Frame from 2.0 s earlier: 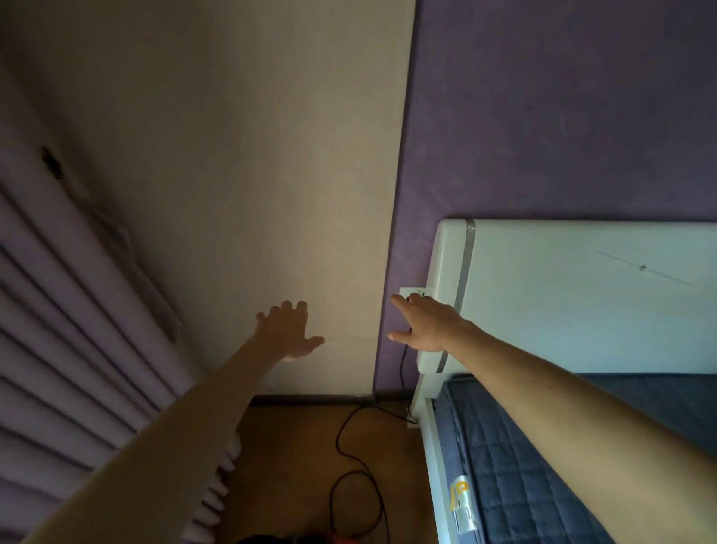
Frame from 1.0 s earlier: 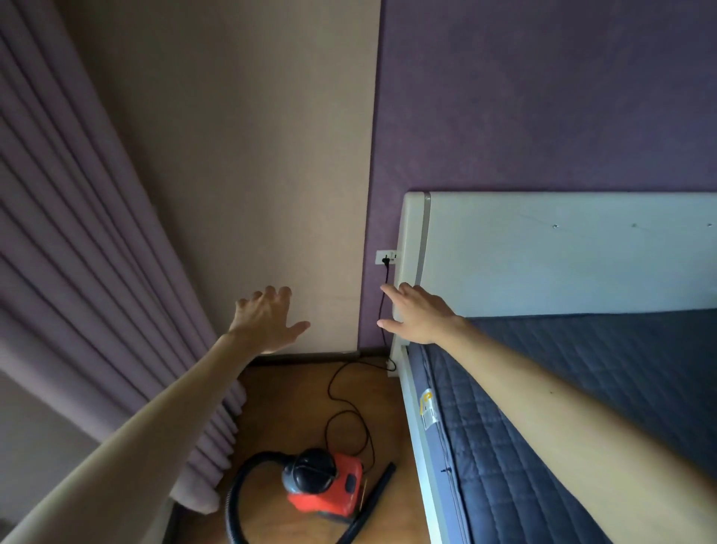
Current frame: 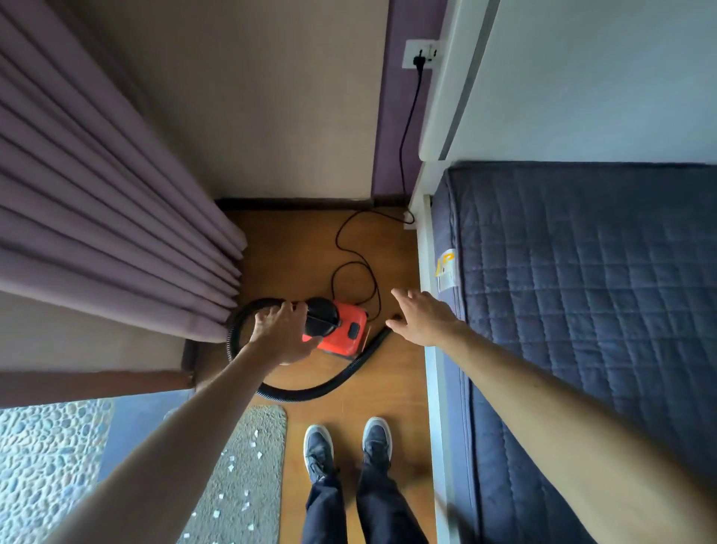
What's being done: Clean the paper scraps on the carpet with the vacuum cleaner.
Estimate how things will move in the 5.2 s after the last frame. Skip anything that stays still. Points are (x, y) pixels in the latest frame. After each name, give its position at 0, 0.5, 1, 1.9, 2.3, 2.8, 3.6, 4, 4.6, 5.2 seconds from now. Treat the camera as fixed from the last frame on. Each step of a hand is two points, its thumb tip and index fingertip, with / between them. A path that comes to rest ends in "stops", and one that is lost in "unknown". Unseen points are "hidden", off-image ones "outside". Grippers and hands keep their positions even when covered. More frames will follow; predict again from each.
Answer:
black ribbed vacuum hose with nozzle: (347, 372) (347, 372) (347, 372) (354, 369) (357, 372) (361, 369) (276, 357) (223, 399) (217, 427) (239, 427)
red and black vacuum cleaner body: (333, 326) (333, 326) (333, 326) (333, 326) (333, 326) (333, 326) (324, 323) (309, 333) (311, 332) (334, 331)
left hand: (322, 337)/(302, 314) (334, 379)/(319, 361) (339, 386)/(327, 371) (340, 391)/(340, 373) (338, 393)/(340, 374) (327, 404)/(335, 377) (301, 394)/(288, 384) (265, 415)/(261, 415) (249, 425)/(238, 423) (264, 416)/(228, 433)
right hand: (387, 318)/(397, 291) (379, 365)/(387, 343) (374, 368)/(381, 352) (364, 352)/(376, 354) (370, 351)/(381, 356) (367, 349)/(378, 341) (268, 360)/(262, 327) (214, 409)/(196, 377) (199, 437)/(176, 425) (222, 432)/(212, 434)

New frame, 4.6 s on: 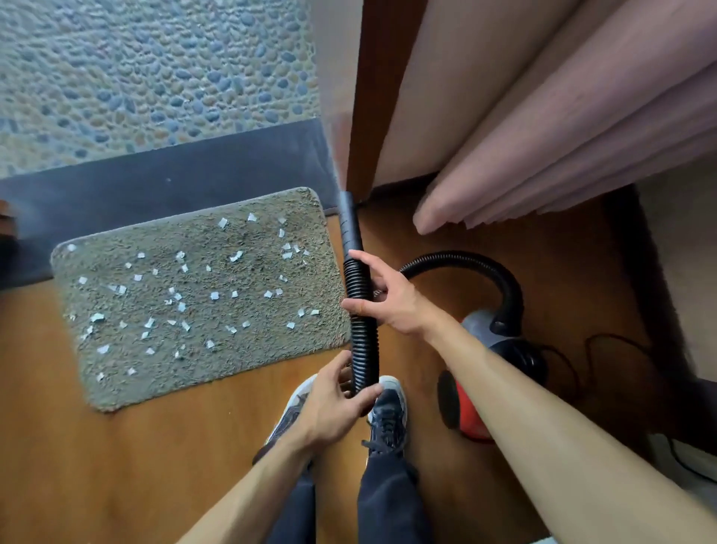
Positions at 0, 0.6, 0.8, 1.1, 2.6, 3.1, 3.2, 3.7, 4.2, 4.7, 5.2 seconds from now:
black ribbed vacuum hose with nozzle: (363, 325) (360, 347) (351, 353) (354, 356) (375, 353) (372, 354) (372, 355) (361, 363) (347, 381) (334, 389) (318, 389)
red and black vacuum cleaner body: (493, 370) (485, 386) (487, 368) stops
left hand: (385, 386)/(374, 352) (395, 393)/(354, 341) (386, 393)/(347, 344) (381, 387)/(346, 340) (393, 377)/(366, 335) (390, 379)/(366, 335) (392, 381)/(367, 336) (386, 392)/(358, 346) (371, 406)/(339, 364) (352, 410)/(321, 374) (334, 410)/(304, 376)
right hand: (342, 304)/(346, 253) (342, 315)/(332, 296) (330, 323)/(318, 305) (352, 321)/(354, 303) (474, 402)/(498, 416) (467, 409)/(490, 402) (442, 376)/(457, 363) (351, 334)/(342, 311) (330, 357)/(325, 330) (315, 364)/(314, 340) (301, 365)/(300, 343)

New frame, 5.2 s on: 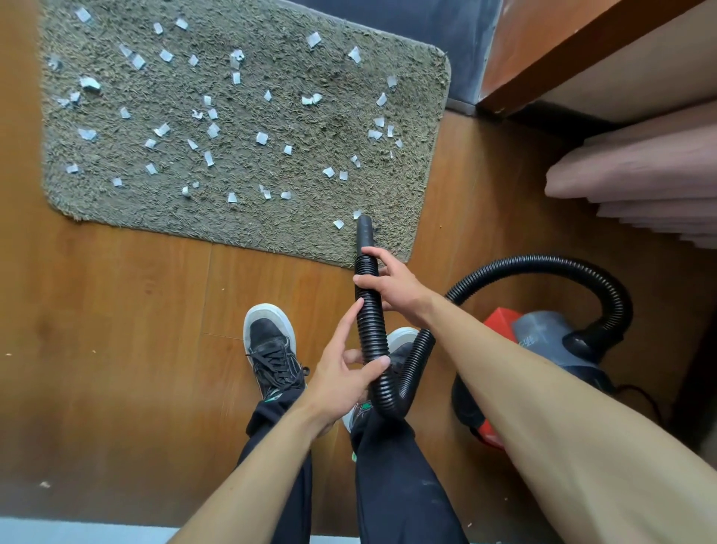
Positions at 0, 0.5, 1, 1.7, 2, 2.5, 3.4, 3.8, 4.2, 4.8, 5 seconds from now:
black ribbed vacuum hose with nozzle: (371, 320) (349, 326) (326, 305) (313, 270) (327, 268) (314, 267) (354, 243) (384, 244) (379, 230) (360, 225) (370, 220)
red and black vacuum cleaner body: (532, 365) (532, 365) (532, 365) (495, 410) (503, 392) stops
left hand: (389, 357)/(364, 297) (367, 363)/(341, 302) (338, 341)/(316, 277) (322, 300)/(304, 242) (335, 296)/(318, 237) (325, 298)/(307, 240) (364, 268)/(351, 209) (394, 266)/(389, 205) (388, 249)/(383, 190) (370, 248)/(357, 191) (380, 238)/(370, 181)
right hand: (355, 280)/(359, 251) (333, 286)/(339, 256) (310, 259)/(319, 228) (300, 230)/(309, 200) (316, 226)/(326, 198) (299, 230)/(306, 199) (345, 200)/(355, 173) (380, 202)/(389, 177) (375, 184)/(385, 159) (350, 182)/(359, 153) (361, 175)/(370, 146)

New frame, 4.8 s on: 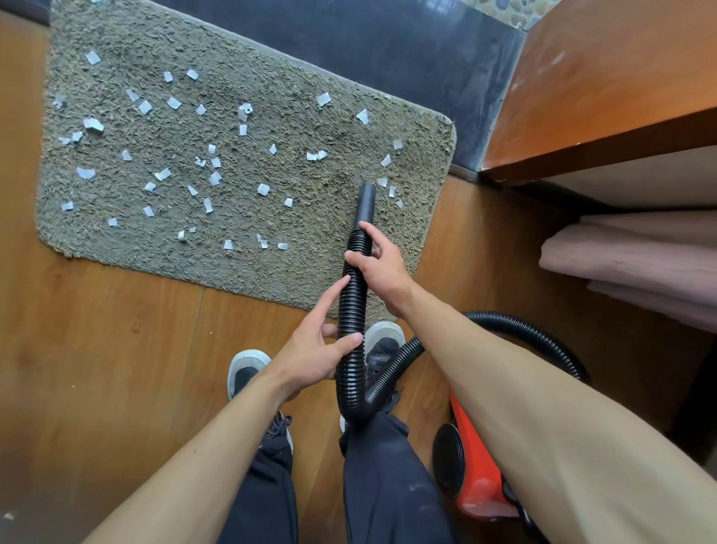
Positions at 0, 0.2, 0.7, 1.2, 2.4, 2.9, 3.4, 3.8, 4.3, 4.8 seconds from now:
black ribbed vacuum hose with nozzle: (353, 303) (363, 299) (369, 310) (384, 316) (367, 284) (377, 259) (356, 243) (352, 233) (325, 222) (332, 242)
left hand: (361, 334)/(353, 275) (371, 326)/(366, 266) (378, 341)/(373, 280) (395, 349)/(396, 286) (376, 314)/(372, 255) (383, 285)/(382, 226) (361, 271)/(355, 212) (357, 257)/(349, 198) (331, 245)/(316, 189) (337, 268)/(323, 208)
right hand: (347, 256)/(359, 223) (359, 250)/(370, 217) (366, 263)/(377, 232) (385, 272)/(397, 243) (364, 238)/(375, 206) (377, 211)/(389, 182) (353, 198)/(365, 167) (347, 186)/(358, 152) (309, 175)/(313, 139) (323, 198)/(327, 164)

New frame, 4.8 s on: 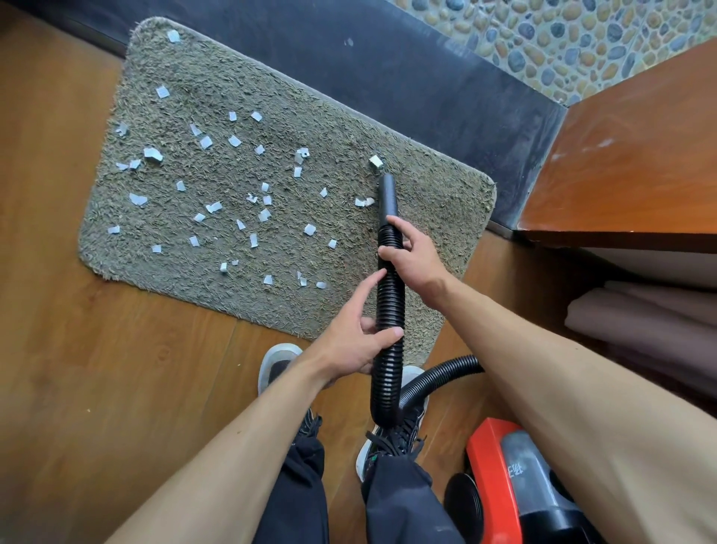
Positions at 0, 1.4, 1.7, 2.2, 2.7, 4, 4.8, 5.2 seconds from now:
black ribbed vacuum hose with nozzle: (390, 299) (379, 286) (378, 283) (362, 299) (336, 318) (357, 378) (362, 391) (338, 421)
left hand: (401, 330)/(389, 268) (389, 321)/(377, 255) (388, 318)/(374, 251) (370, 334)/(354, 267) (347, 355)/(325, 293) (371, 421)/(346, 355) (377, 433)/(355, 366) (352, 469)/(325, 401)
right hand: (381, 253)/(385, 219) (368, 240)/(374, 206) (366, 236)/(370, 200) (345, 252)/(347, 215) (315, 276)/(315, 239) (341, 330)/(340, 292) (349, 341)/(349, 304) (320, 372)/(320, 332)

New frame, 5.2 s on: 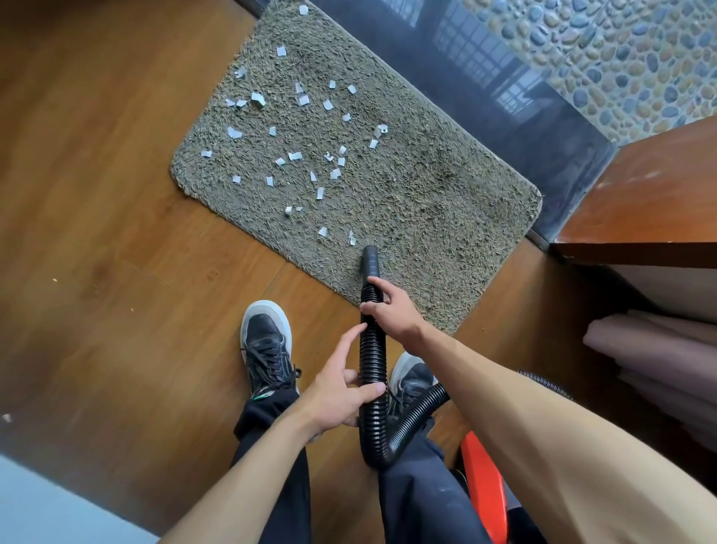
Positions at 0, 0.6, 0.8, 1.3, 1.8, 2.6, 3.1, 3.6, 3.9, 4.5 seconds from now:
black ribbed vacuum hose with nozzle: (373, 350) (344, 341) (339, 334) (316, 329) (301, 325) (279, 306) (305, 316) (293, 327) (285, 311) (297, 274)
left hand: (385, 384)/(371, 322) (351, 371)/(340, 310) (345, 363)/(335, 302) (322, 362)/(309, 299) (305, 356)/(293, 292) (281, 338)/(267, 280) (306, 346)/(299, 285) (296, 362)/(286, 297) (285, 345)/(276, 282) (295, 300)/(289, 242)
right hand: (362, 308)/(367, 278) (332, 298)/(339, 268) (330, 291)/(337, 262) (304, 291)/(311, 262) (289, 285)/(302, 257) (267, 270)/(272, 241) (300, 276)/(310, 248) (285, 287)/(295, 258) (276, 273)/(288, 242) (287, 232)/(298, 205)

